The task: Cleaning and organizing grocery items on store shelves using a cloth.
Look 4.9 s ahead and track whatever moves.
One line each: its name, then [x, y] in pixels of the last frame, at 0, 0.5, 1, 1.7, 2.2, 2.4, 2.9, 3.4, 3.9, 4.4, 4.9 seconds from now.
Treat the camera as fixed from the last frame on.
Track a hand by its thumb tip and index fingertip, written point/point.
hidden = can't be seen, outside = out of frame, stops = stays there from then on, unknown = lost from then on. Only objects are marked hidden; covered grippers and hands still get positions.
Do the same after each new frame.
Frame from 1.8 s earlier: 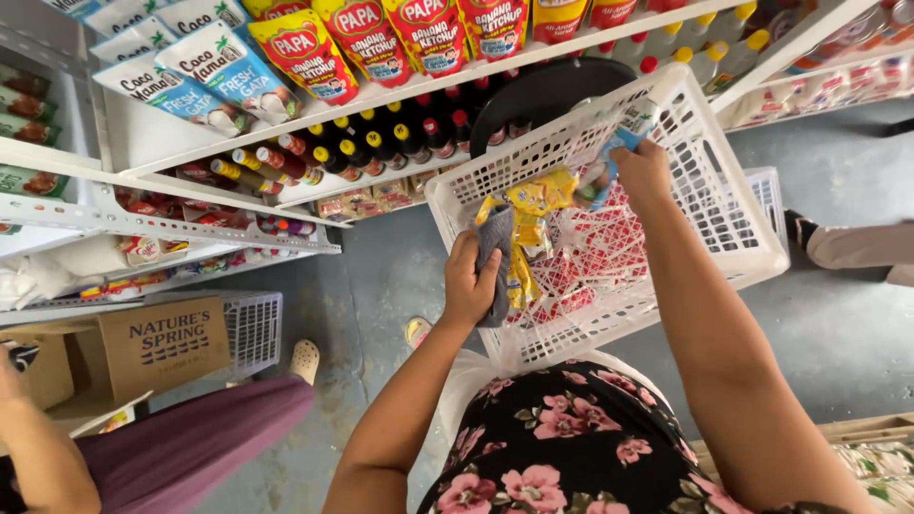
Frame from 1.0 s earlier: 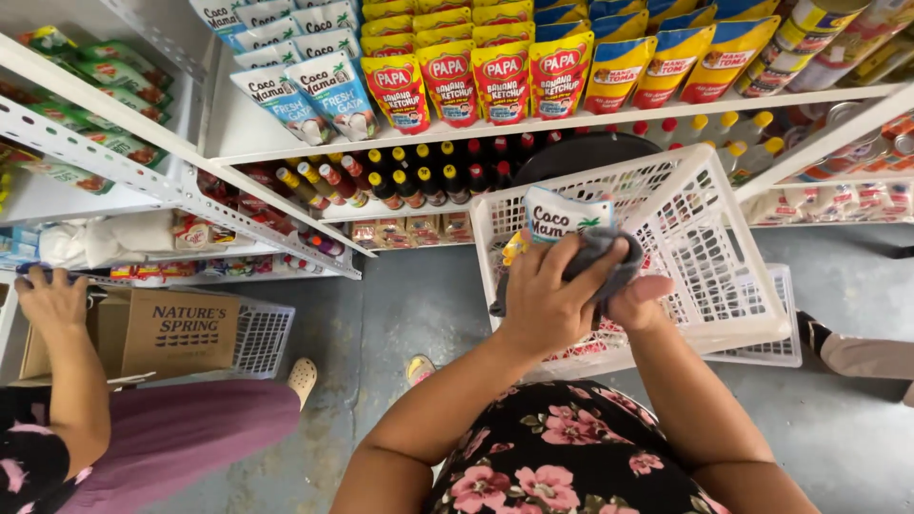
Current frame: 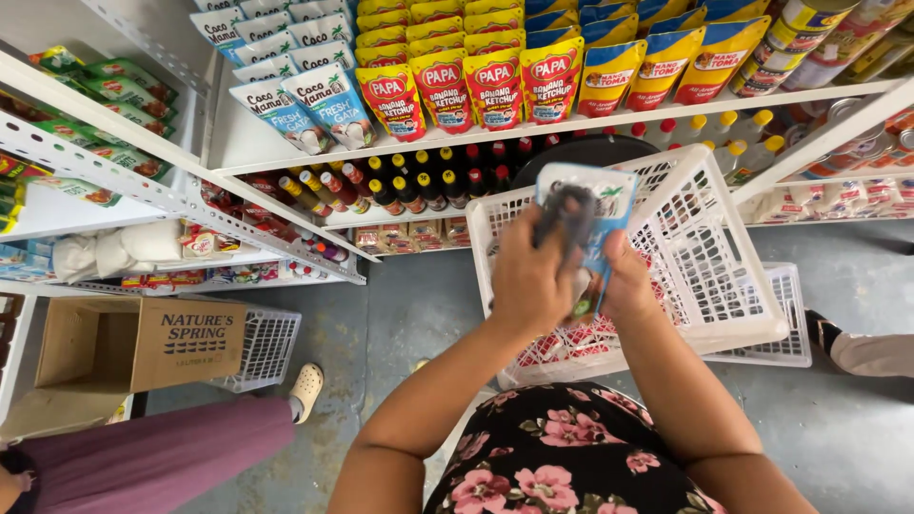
gray cloth: [568, 221] [519, 296] [572, 252] [544, 227] [446, 236] [478, 258] [382, 276] [226, 239] [216, 137] [238, 71] [263, 69]
Coco Mama coconut cream pouch: [588, 228] [577, 213] [541, 208] [535, 256] [507, 269] [510, 222] [425, 242] [278, 208] [230, 100] [248, 44] [265, 41]
left hand: [573, 248]/[563, 210] [500, 243]/[520, 225] [574, 284]/[582, 242] [551, 257]/[552, 215] [439, 203]/[437, 191] [491, 234]/[468, 206] [391, 237]/[385, 224] [226, 200]/[231, 189] [189, 83]/[187, 71] [207, 19]/[212, 11] [231, 21]/[232, 11]
right hand: [617, 242]/[573, 216] [642, 208]/[586, 149] [592, 189]/[514, 194] [563, 224]/[524, 223] [527, 232]/[489, 230] [516, 227]/[516, 195] [455, 204]/[445, 201] [298, 182]/[297, 182] [268, 112]/[270, 102] [298, 124]/[298, 116] [304, 126]/[299, 122]

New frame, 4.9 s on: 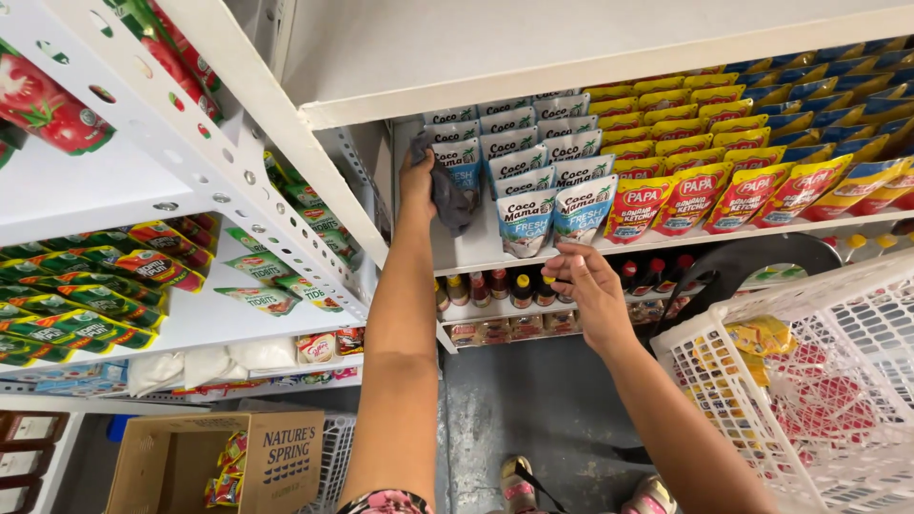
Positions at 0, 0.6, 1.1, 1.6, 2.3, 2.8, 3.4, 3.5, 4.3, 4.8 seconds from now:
gray cloth: [447, 188] [432, 190] [637, 325] [774, 360] [821, 373] [807, 375] outside outside outside outside
Coco Mama coconut cream pouch: hidden hidden hidden hidden hidden [776, 367] outside outside [903, 411] [908, 419]
left hand: [431, 148]/[427, 138] [417, 165]/[399, 154] [633, 292]/[616, 264] [782, 362]/[754, 329] [820, 385]/[809, 355] [812, 381]/[792, 358] outside outside outside outside
right hand: [579, 255]/[559, 249] [609, 267]/[590, 259] [770, 302]/[752, 291] [782, 378]/[774, 372] [729, 389]/[745, 379] [784, 375]/[777, 372] outside/[904, 387] outside/[875, 386] outside/[854, 400] outside/[867, 412]

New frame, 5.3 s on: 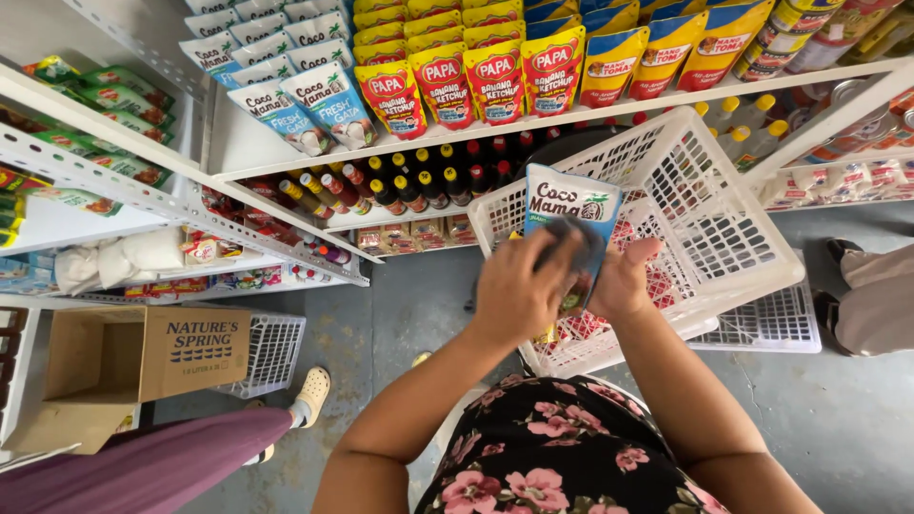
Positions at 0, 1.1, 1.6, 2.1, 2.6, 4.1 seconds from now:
gray cloth: [574, 250] [524, 257] [492, 220] [523, 261] [382, 238] [230, 103]
Coco Mama coconut cream pouch: [568, 228] [550, 264] [542, 277] [549, 214] [422, 192] [244, 77]
left hand: [569, 281]/[580, 237] [535, 284]/[531, 253] [510, 242]/[492, 206] [512, 283]/[517, 265] [390, 203]/[384, 180] [206, 69]/[205, 60]
right hand: [659, 248]/[561, 238] [545, 231]/[543, 225] [566, 249]/[506, 240] [587, 203]/[543, 169] [408, 227]/[413, 176] [269, 121]/[277, 112]

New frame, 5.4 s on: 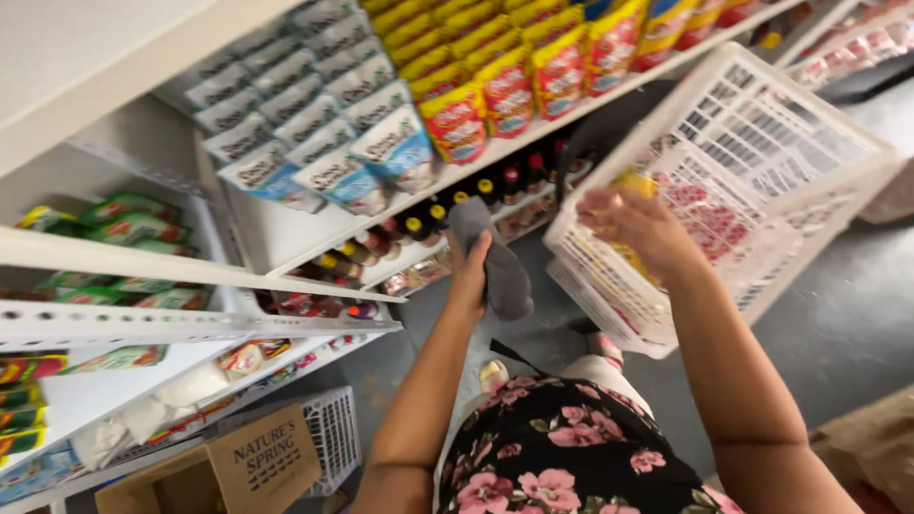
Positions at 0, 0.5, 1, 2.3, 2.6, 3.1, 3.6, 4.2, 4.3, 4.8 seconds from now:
gray cloth: [493, 260] [677, 194] [680, 181] [711, 210] [691, 238] [588, 212] [342, 271] [274, 220] [273, 217] [244, 230]
yellow Cheez Whiz pouch: hidden hidden hidden [748, 177] [730, 153] [611, 205] [384, 242] [307, 193] [305, 190] [305, 201]
left hand: [476, 236]/[466, 222] [686, 198]/[658, 172] [676, 191]/[664, 171] [711, 160]/[708, 156] [720, 211]/[716, 193] [611, 204]/[561, 173] [349, 256]/[336, 242] [269, 201]/[254, 189] [266, 200]/[252, 187] [250, 224]/[224, 211]
right hand: [613, 202]/[592, 198] [646, 247]/[637, 238] [641, 231]/[630, 214] [811, 165]/[761, 155] [786, 142]/[772, 136] [625, 198]/[627, 209] [398, 246]/[401, 229] [331, 240]/[322, 216] [332, 234]/[323, 212] [331, 249]/[321, 227]

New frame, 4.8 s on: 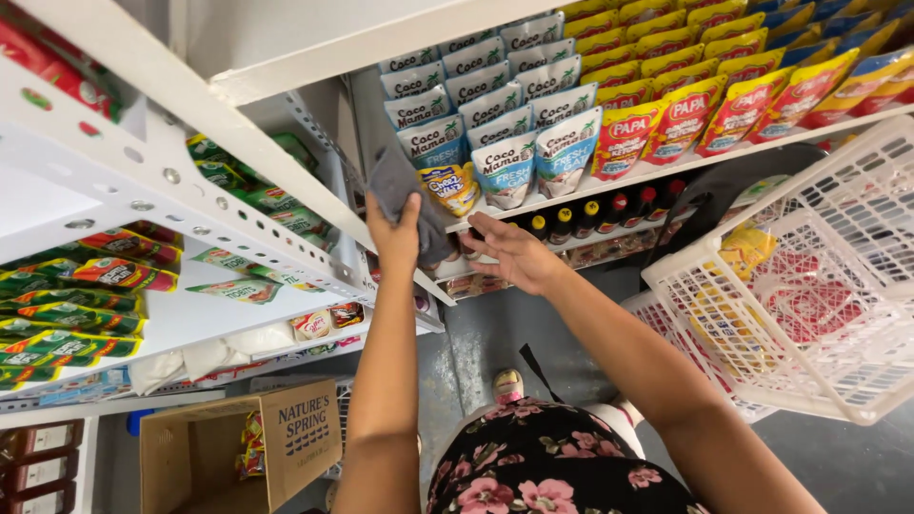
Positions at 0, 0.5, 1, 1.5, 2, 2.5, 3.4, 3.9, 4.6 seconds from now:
gray cloth: [408, 200] [618, 241] [829, 257] [823, 248] [823, 230] outside [600, 295] [509, 268] [422, 123]
yellow Cheez Whiz pouch: [745, 250] [745, 250] [745, 250] [753, 246] [789, 261] [882, 217] [667, 247] [525, 240] [438, 128]
left hand: [418, 196]/[395, 178] [632, 253]/[607, 217] [803, 272]/[817, 240] [800, 263]/[807, 234] [836, 245]/[813, 206] [898, 304]/outside [609, 283]/[594, 256] [491, 286]/[485, 223] [371, 26]/[357, 20]
right hand: [489, 236]/[473, 214] [748, 216]/[728, 209] [740, 293]/[739, 281] [737, 277]/[733, 260] [831, 237]/[838, 240] outside [725, 193]/[718, 218] [514, 237]/[523, 239] [486, 234]/[485, 220]

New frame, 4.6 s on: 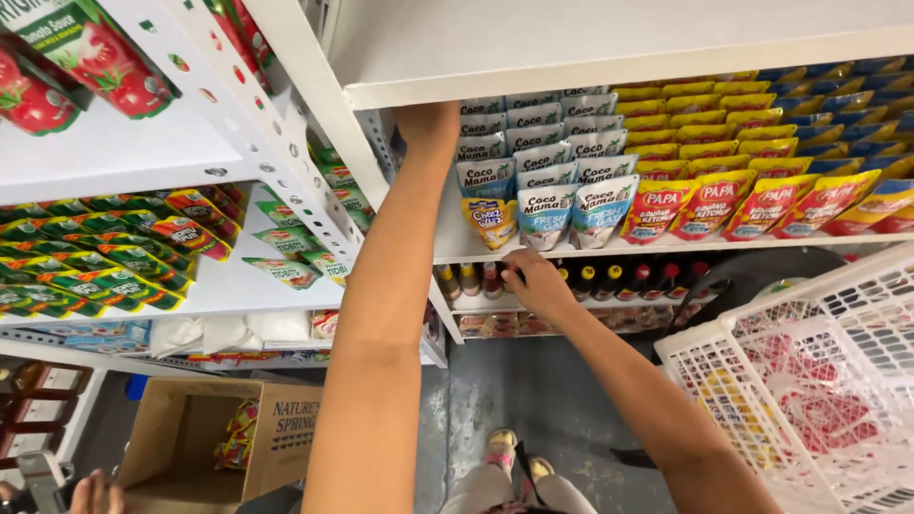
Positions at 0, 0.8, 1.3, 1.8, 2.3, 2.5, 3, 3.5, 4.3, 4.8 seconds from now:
gray cloth: [468, 161] [436, 75] [432, 77] [433, 78] [482, 113] [511, 133] [630, 216] [867, 404] [840, 396] outside
yellow Cheez Whiz pouch: [472, 153] [440, 94] [441, 90] [443, 86] hidden hidden hidden [615, 110] hidden hidden
yellow Cheez Whiz pouch: [735, 414] [735, 414] [735, 414] [735, 414] [735, 414] [735, 414] [735, 414] [735, 414] [823, 395] outside
left hand: [444, 71]/[432, 64] [420, 68]/[418, 59] [416, 68]/[414, 58] [419, 69]/[417, 51] [415, 60]/[410, 57] [438, 55]/[422, 48] [594, 231]/[616, 181] [839, 404]/[883, 379] [832, 394]/[843, 358] outside
right hand: [504, 274]/[506, 261] [509, 270]/[529, 250] [511, 272]/[525, 251] [510, 269]/[524, 252] [523, 279]/[528, 255] [521, 279]/[524, 249] [661, 333]/[653, 317] [749, 417]/[744, 405] [831, 387]/[815, 391] outside

